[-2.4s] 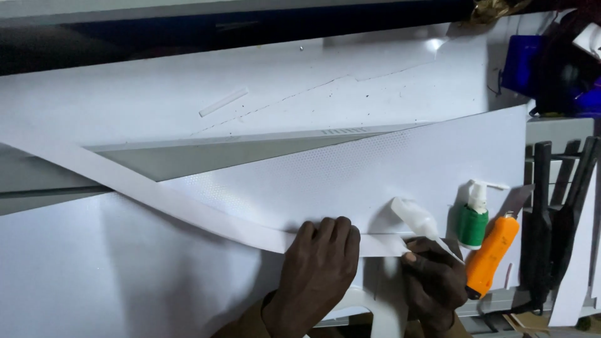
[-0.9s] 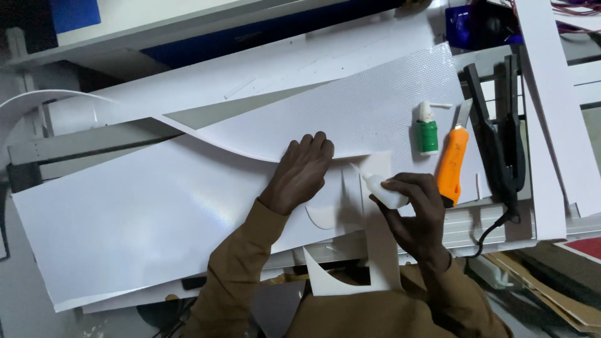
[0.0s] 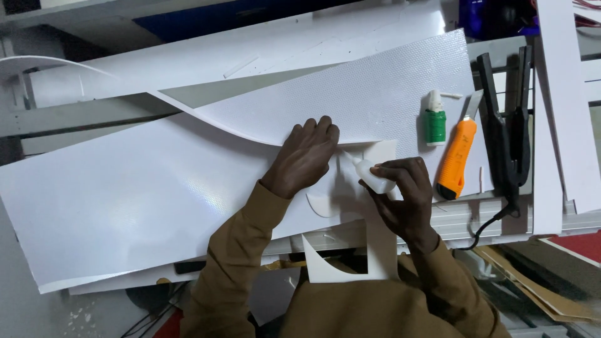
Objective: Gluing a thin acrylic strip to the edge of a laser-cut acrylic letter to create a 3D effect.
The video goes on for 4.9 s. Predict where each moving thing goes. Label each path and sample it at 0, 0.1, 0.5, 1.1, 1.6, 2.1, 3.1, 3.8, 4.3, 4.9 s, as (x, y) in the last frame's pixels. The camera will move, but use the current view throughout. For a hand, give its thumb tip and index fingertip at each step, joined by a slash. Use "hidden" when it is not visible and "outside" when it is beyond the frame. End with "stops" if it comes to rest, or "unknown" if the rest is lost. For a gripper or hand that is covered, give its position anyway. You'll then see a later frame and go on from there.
translucent white glue bottle: (374, 176) (377, 177) (371, 177) (408, 176) (428, 176) (426, 175) (378, 103) stops
green spray bottle with white nozzle: (435, 123) (435, 123) (435, 123) (435, 123) (435, 123) (435, 123) (435, 123) (429, 117) (424, 120) (425, 159)
right hand: (365, 179)/(371, 171) (368, 180)/(375, 173) (360, 181)/(369, 174) (394, 179)/(411, 169) (418, 179)/(433, 171) (412, 181)/(430, 163) (401, 114)/(417, 87) (425, 126)/(433, 107) (416, 128)/(425, 100) (432, 162)/(430, 145)

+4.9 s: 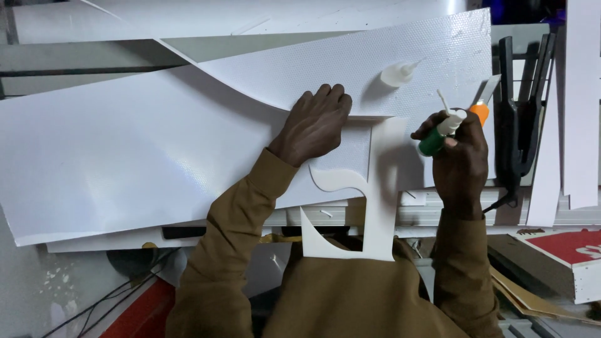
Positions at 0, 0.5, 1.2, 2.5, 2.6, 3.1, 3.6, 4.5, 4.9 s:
long white acrylic strip: (177, 53) (180, 52) (179, 52) (177, 42) (177, 41) (179, 43) (178, 40) (168, 51) (173, 48)
translucent white glue bottle: (396, 75) (396, 75) (396, 75) (396, 75) (396, 75) (396, 75) (396, 75) (420, 125) (372, 142)
green spray bottle with white nozzle: (438, 138) (423, 163) (438, 149) (447, 106) stops
left hand: (326, 115)/(336, 116) (330, 115)/(338, 115) (332, 117)/(339, 115) (307, 103)/(311, 113) (305, 104)/(311, 115) (303, 110)/(311, 120) (301, 105)/(309, 114) (302, 128)/(313, 117) (302, 123)/(313, 118)
right hand: (448, 140)/(447, 123) (458, 144)/(411, 162) (454, 125)/(428, 133) (383, 126)/(386, 130) (385, 127)/(387, 129) (390, 124)/(389, 128) (393, 127)/(397, 119) (410, 129)/(420, 98) (365, 147)/(370, 131)

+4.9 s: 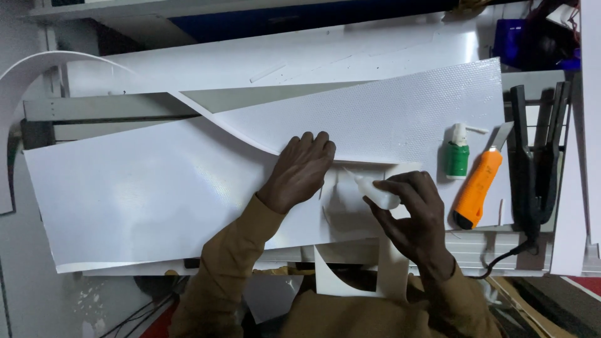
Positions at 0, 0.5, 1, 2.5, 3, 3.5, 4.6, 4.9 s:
long white acrylic strip: (194, 105) (195, 107) (193, 106) (189, 107) (191, 105) (192, 108) (204, 132) (206, 135)
translucent white glue bottle: (378, 192) (371, 190) (365, 192) (405, 131) stops
green spray bottle with white nozzle: (456, 156) (456, 156) (456, 156) (455, 153) (451, 162) (387, 215) (371, 198) (371, 198)
black hair straightener: (536, 169) (536, 169) (536, 169) (536, 169) (536, 169) (536, 169) (536, 169) (546, 184)
left hand: (313, 166)/(322, 162) (313, 163)/(321, 163) (312, 163)/(320, 164) (310, 164)/(321, 158) (314, 161)/(326, 156) (319, 158)/(328, 155) (356, 160)/(333, 162) (361, 161)/(332, 162)
right hand: (372, 198)/(376, 184) (368, 194)/(369, 183) (363, 197)/(363, 186) (452, 153)/(470, 137) (446, 176)/(450, 149) (393, 209)/(382, 222) (516, 227)/(582, 209) (508, 226)/(547, 222)

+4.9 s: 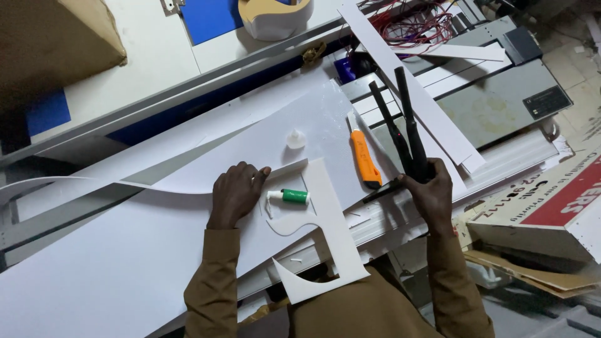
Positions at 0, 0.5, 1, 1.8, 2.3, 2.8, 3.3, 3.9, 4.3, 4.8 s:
long white acrylic strip: (141, 185) (135, 187) (133, 182) (127, 189) (123, 189) (116, 191) (124, 182) stops
black hair straightener: (408, 139) (414, 146) (400, 151) (367, 206) (284, 210) (315, 154) (322, 159) (276, 154) (259, 153) (255, 155)
left hand: (266, 166)/(255, 181) (264, 168)/(253, 182) (268, 167)/(254, 180) (267, 165)/(255, 184) (262, 165)/(257, 174) (275, 162)/(247, 181) (266, 172)/(272, 173) (274, 170)/(264, 179) (262, 176)/(253, 185) (250, 188)/(248, 184)
right hand: (398, 175)/(420, 162) (409, 196)/(434, 166) (417, 206)/(411, 190) (369, 261)/(394, 227) (257, 324)/(298, 303) (296, 223)/(321, 169) (310, 173)/(329, 148) (250, 153)/(266, 138) (240, 156)/(262, 146) (236, 153)/(257, 146)

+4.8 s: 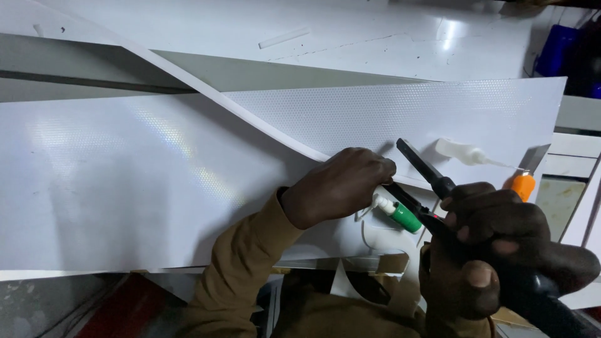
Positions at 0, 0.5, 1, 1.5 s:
black hair straightener: (460, 225) (452, 225) (450, 225) (446, 223)
left hand: (351, 179)/(362, 187) (354, 176)/(364, 191) (361, 173)/(373, 187) (365, 175)/(379, 185)
right hand: (486, 263)/(512, 254) (472, 261)/(469, 245) (476, 255)/(479, 241) (465, 260)/(475, 244)

